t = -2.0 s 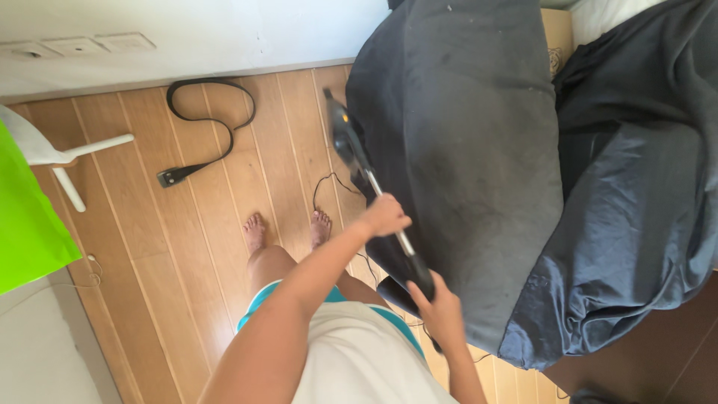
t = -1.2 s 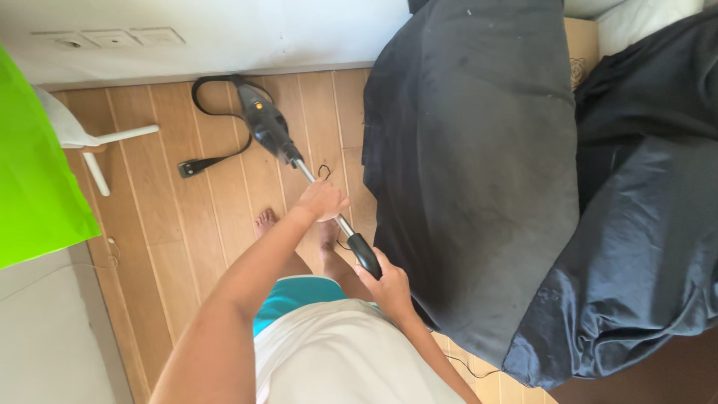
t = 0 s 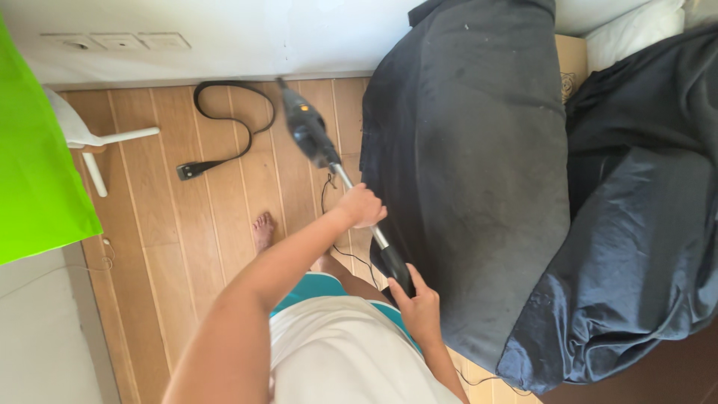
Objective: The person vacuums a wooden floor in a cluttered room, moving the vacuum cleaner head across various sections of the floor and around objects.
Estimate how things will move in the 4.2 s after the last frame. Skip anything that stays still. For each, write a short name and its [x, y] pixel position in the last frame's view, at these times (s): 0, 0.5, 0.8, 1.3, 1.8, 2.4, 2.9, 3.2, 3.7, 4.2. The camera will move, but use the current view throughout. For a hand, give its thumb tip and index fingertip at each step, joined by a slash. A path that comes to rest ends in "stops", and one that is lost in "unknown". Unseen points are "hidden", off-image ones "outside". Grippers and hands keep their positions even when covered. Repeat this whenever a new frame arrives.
black corded stick vacuum cleaner: [334, 164] [390, 163] [381, 155] [378, 186] [352, 197] [298, 169] [294, 192] [327, 191] hidden hidden
black belt with metal buckle: [232, 119] [232, 119] [232, 119] [232, 119] [232, 119] [232, 119] [232, 119] [232, 119] [218, 135] [196, 177]
left hand: [383, 211]/[367, 216] [423, 213]/[410, 216] [406, 205]/[393, 208] [411, 241]/[403, 240] [394, 239]/[386, 247] [351, 190]/[341, 197] [290, 207]/[289, 204] [257, 199]/[256, 202] [247, 174]/[235, 165] [223, 196]/[216, 199]
right hand: [391, 281]/[406, 265] [410, 270]/[428, 263] [387, 266]/[403, 254] [410, 301]/[421, 284] [402, 311]/[416, 290] [365, 262]/[369, 234] [392, 288]/[395, 263] [414, 258]/[421, 243] unknown

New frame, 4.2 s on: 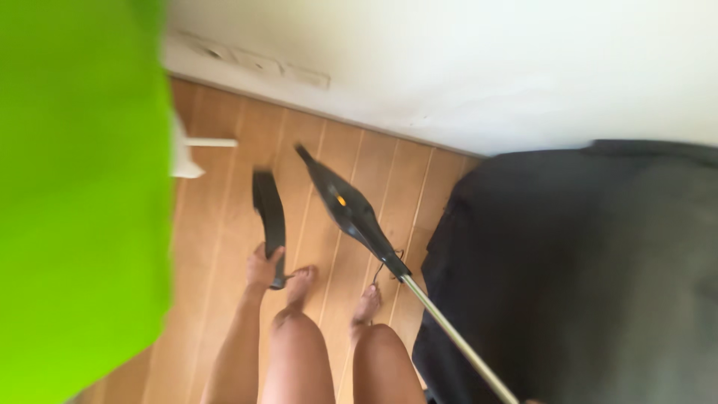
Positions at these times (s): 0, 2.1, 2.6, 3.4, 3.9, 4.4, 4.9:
black corded stick vacuum cleaner: hidden [314, 350] [313, 349] outside outside [220, 336] [215, 363]
black belt with metal buckle: [273, 230] hidden hidden hidden outside [4, 153] [134, 210]

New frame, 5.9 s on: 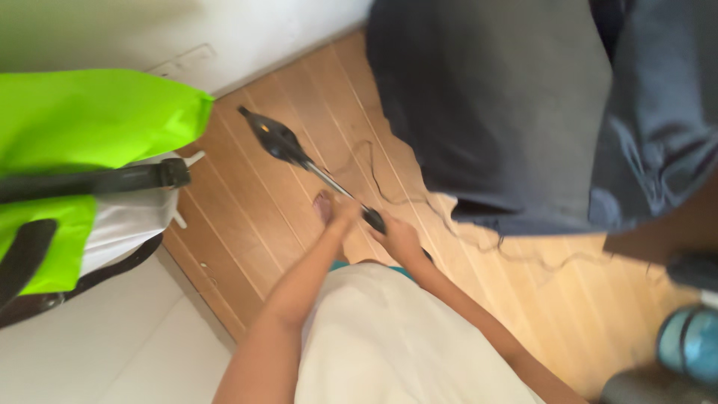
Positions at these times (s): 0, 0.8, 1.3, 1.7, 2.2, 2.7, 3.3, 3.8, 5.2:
black corded stick vacuum cleaner: [307, 164] [437, 306] [420, 240] [410, 288] [388, 366] [381, 365] [426, 326] [443, 304] [387, 372]
left hand: [389, 206]/[385, 217] [431, 360]/[430, 352] [391, 281]/[393, 279] [370, 352]/[372, 353] outside outside [385, 356]/[374, 346] [399, 318]/[394, 318] outside
right hand: [373, 234]/[380, 217] outside [396, 329]/[406, 315] [385, 398]/[397, 390] outside outside [376, 400]/[386, 401] [398, 369]/[407, 366] outside

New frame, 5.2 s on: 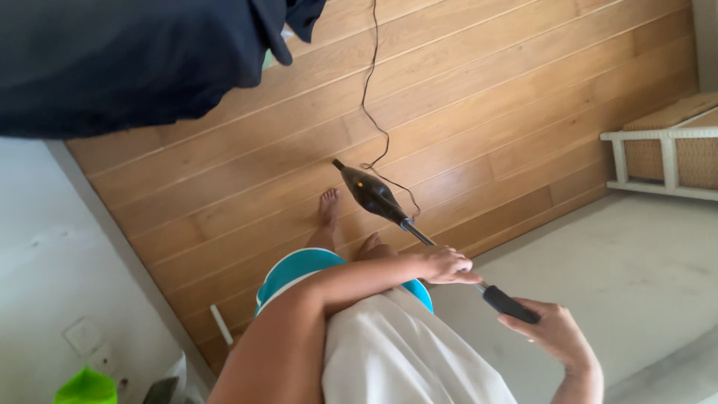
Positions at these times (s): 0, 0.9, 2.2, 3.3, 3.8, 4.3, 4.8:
black corded stick vacuum cleaner: [404, 223] [348, 255] [456, 241] [444, 46] [494, 40] outside [514, 55]
left hand: [479, 277]/[459, 270] [392, 267]/[387, 271] [481, 280]/[459, 280] [441, 95]/[429, 103] [492, 93]/[475, 101] [523, 64]/[497, 81] [497, 122]/[482, 123]
right hand: [498, 315]/[504, 300] [427, 316]/[420, 295] [521, 345]/[523, 336] [469, 119]/[473, 126] [556, 104]/[556, 101] [626, 36]/[620, 42] [523, 97]/[528, 110]

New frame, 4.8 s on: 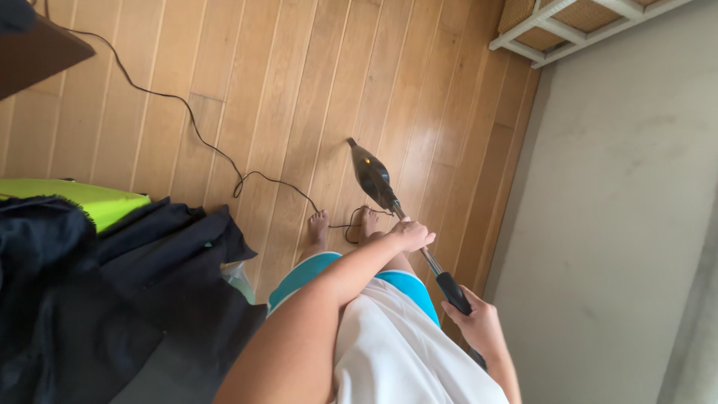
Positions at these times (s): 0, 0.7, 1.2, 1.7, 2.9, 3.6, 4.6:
black corded stick vacuum cleaner: [396, 208] [391, 184] [346, 171] [269, 168] [122, 68] [126, 28] [37, 64]
left hand: [431, 237]/[422, 241] [413, 210]/[413, 203] [364, 178]/[365, 175] [307, 171]/[305, 167] [196, 90]/[185, 78] [203, 52]/[195, 44] [134, 74]/[137, 73]
right hand: [445, 302]/[453, 289] [465, 252]/[460, 232] [434, 204]/[426, 192] [354, 184]/[354, 177] [205, 78]/[207, 62] [215, 28]/[217, 17] [91, 33]/[91, 18]

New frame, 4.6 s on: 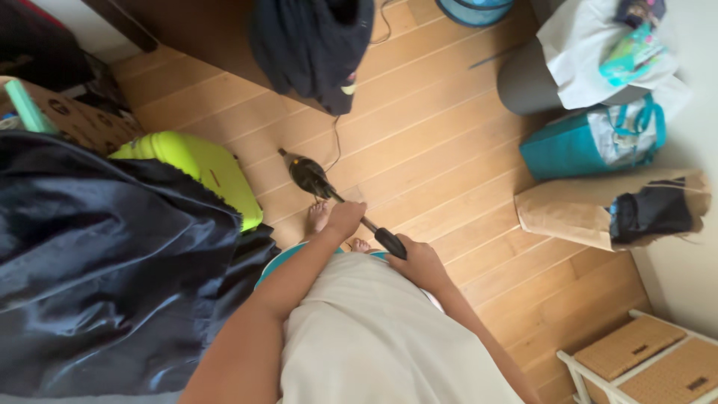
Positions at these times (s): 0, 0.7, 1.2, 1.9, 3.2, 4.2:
black corded stick vacuum cleaner: [330, 191] [305, 169] [292, 154] [298, 149] [159, 65] [164, 78]
left hand: [359, 213]/[361, 214] [333, 202]/[331, 194] [322, 187]/[323, 173] [335, 190]/[338, 180] [226, 97]/[232, 102] [236, 100]/[251, 108]
right hand: [389, 261]/[395, 245] [368, 246]/[362, 216] [356, 227]/[355, 198] [369, 229]/[373, 204] [230, 121]/[219, 98] [250, 111]/[231, 94]

